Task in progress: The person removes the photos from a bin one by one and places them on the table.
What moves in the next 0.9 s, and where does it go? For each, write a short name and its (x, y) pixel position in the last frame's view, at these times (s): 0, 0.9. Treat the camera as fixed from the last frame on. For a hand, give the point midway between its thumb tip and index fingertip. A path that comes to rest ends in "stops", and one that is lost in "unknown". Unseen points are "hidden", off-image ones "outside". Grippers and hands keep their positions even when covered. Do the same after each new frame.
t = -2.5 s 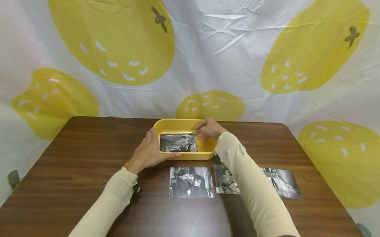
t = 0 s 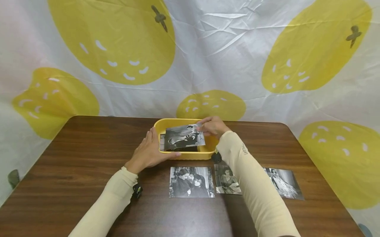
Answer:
black-and-white photo of figures in a dark room: (185, 136) (221, 124)
right hand: (199, 126) (236, 118)

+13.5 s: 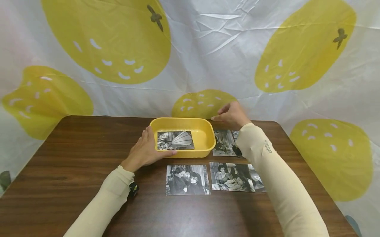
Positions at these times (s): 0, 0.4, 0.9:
right hand: (217, 118) (199, 126) (191, 131)

